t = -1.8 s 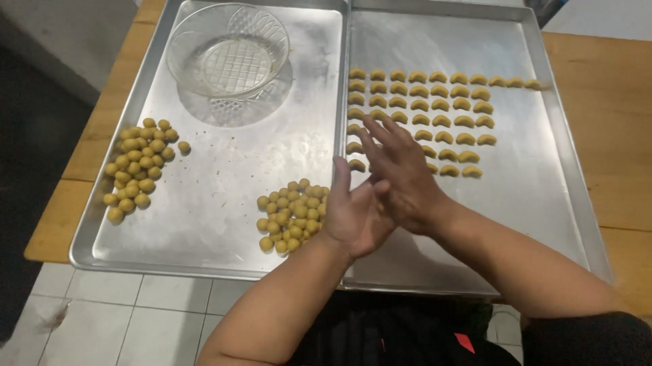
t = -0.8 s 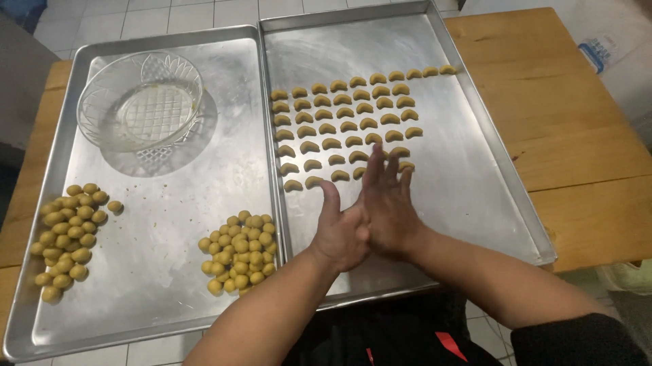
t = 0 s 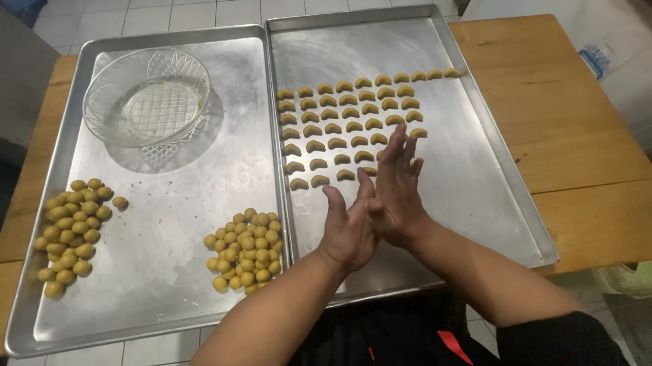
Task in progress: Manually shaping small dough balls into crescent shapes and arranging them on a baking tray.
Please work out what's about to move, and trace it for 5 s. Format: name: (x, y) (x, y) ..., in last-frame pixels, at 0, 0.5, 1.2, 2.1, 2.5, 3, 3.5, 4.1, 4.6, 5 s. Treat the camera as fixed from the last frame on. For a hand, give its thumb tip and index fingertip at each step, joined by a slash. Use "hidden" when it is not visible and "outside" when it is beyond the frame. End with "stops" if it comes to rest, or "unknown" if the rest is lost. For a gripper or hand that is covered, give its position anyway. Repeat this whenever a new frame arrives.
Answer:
yellow dough piece: hidden hidden hidden (392, 224) (406, 215) (425, 147) (422, 150) stops
left hand: (310, 188)/(391, 157) (321, 188)/(381, 155) (321, 204)/(373, 163) (375, 177)/(383, 167) (389, 182)/(389, 178) (392, 183)/(390, 184) (394, 182)/(388, 183) (334, 188)/(343, 174) (188, 239)/(201, 217) (202, 237)/(216, 220)
right hand: (358, 218)/(390, 145) (352, 253)/(370, 166) (371, 205)/(392, 139) (390, 232)/(386, 218) (401, 215)/(400, 208) (427, 146)/(426, 140) (431, 148)/(430, 139) (407, 172)/(411, 151) (274, 265)/(250, 207) (280, 273)/(254, 220)

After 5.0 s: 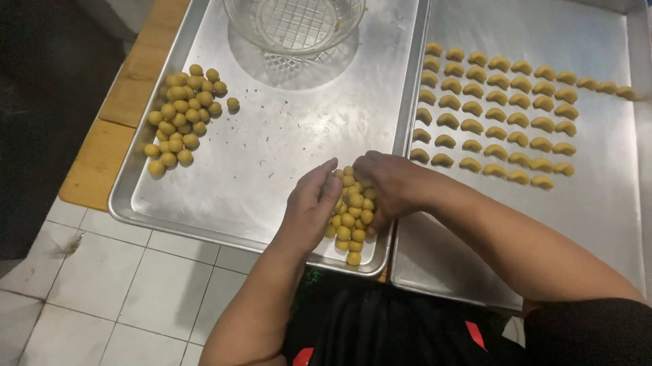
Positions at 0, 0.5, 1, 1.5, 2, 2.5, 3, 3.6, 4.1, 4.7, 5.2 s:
handful of yellow dough balls: (359, 195) (355, 202) (361, 204) (459, 217) (591, 255) stops
yellow dough piece: hidden hidden hidden hidden hidden hidden (511, 209) (508, 217) (505, 223) hidden hidden
left hand: (338, 180)/(333, 163) (344, 186)/(330, 161) (341, 185)/(337, 163) (413, 212)/(417, 182) (494, 182)/(492, 171) (488, 171)/(490, 166) (503, 154)/(523, 160) (490, 146)/(546, 155) (461, 152)/(533, 158) (476, 151)/(547, 174) (480, 151)/(537, 165)
right hand: (374, 238)/(356, 174) (369, 246)/(333, 184) (365, 227)/(348, 201) (444, 246)/(427, 210) (508, 238)/(490, 229) (511, 229)/(502, 215) (507, 218)/(515, 201) (498, 238)/(557, 145) (488, 251)/(543, 160) (476, 245)/(530, 152) (455, 252)/(498, 168)

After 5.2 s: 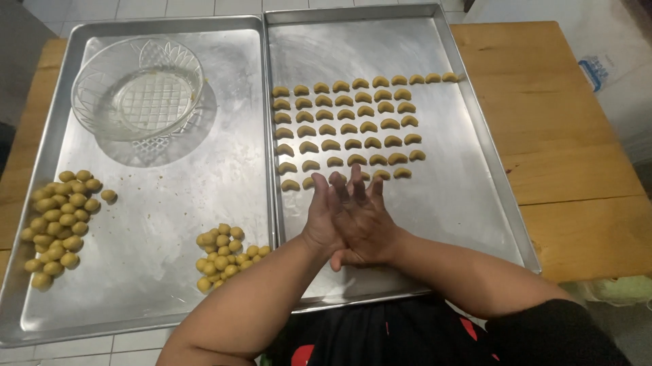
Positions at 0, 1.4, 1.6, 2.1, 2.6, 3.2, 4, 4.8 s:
yellow dough piece: hidden hidden hidden hidden (357, 215) (430, 209) (422, 90) (424, 92)
left hand: (312, 173)/(362, 169) (307, 210)/(363, 171) (298, 181)/(365, 166) (306, 196)/(363, 163) (306, 177)/(371, 166) (406, 162)/(409, 155) (404, 171)/(405, 161) (373, 170)/(377, 165)
right hand: (329, 265)/(334, 182) (334, 195)/(378, 143) (332, 243)/(353, 163) (349, 203)/(380, 136) (380, 210)/(375, 143) (408, 213)/(404, 204) (419, 94)/(420, 90) (387, 233)/(386, 224)

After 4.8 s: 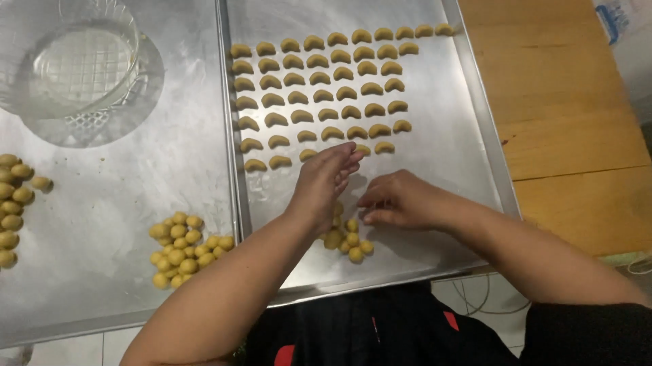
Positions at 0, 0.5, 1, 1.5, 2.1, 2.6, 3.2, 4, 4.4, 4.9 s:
yellow dough piece: hidden (341, 226) hidden hidden hidden hidden hidden (372, 255) (425, 187) (434, 39)
left hand: (347, 149)/(354, 142) (333, 145)/(364, 140) (271, 143)/(347, 132) (296, 195)/(368, 142) (298, 190)/(365, 117) (292, 162)/(354, 124) (282, 156)/(369, 124) (353, 162)/(359, 143) (378, 163)/(372, 154) (388, 176)/(392, 161)
right hand: (364, 220)/(364, 209) (343, 219)/(348, 199) (322, 243)/(327, 149) (343, 197)/(368, 111) (337, 213)/(367, 117) (330, 225)/(363, 129) (333, 196)/(370, 110) (364, 217)/(360, 206) (400, 177)/(397, 167) (428, 49)/(428, 43)

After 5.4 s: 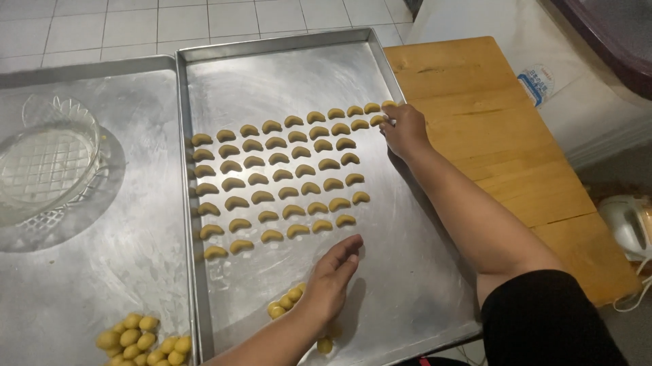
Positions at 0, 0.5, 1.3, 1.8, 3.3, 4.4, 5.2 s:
yellow dough piece: hidden hidden hidden hidden hidden (345, 298) (401, 122)
left hand: (354, 259)/(359, 237) (315, 220)/(325, 211) (262, 234)/(323, 242) (252, 232)/(325, 220) (263, 254)/(322, 208) (336, 242)/(340, 213) (367, 252)/(365, 240)
right hand: (382, 124)/(382, 117) (344, 296)/(343, 278) (295, 286)/(292, 213) (291, 330)/(298, 244) (304, 303)/(327, 210) (347, 295)/(341, 282) (400, 122)/(401, 115)

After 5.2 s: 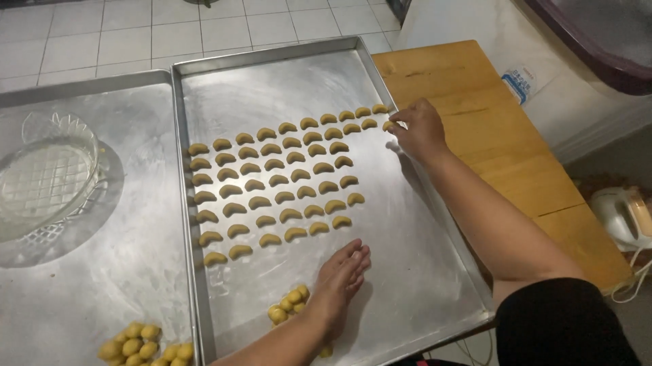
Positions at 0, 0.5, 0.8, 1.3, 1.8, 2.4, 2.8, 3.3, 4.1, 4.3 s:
left hand: (361, 253)/(360, 242) (361, 252)/(361, 244) (357, 247)/(357, 239) (302, 219)/(316, 220) (316, 225)/(334, 226) (262, 229)/(336, 212) (276, 239)/(338, 223) (260, 248)/(329, 232) (246, 274)/(315, 211) (246, 261)/(302, 214)
right hand: (389, 126)/(390, 120) (384, 119)/(383, 118) (383, 133)/(383, 120) (312, 299)/(305, 282) (324, 292)/(322, 288) (308, 299)/(292, 226) (290, 333)/(294, 224) (305, 355)/(305, 240) (308, 287)/(323, 204) (299, 333)/(309, 229)

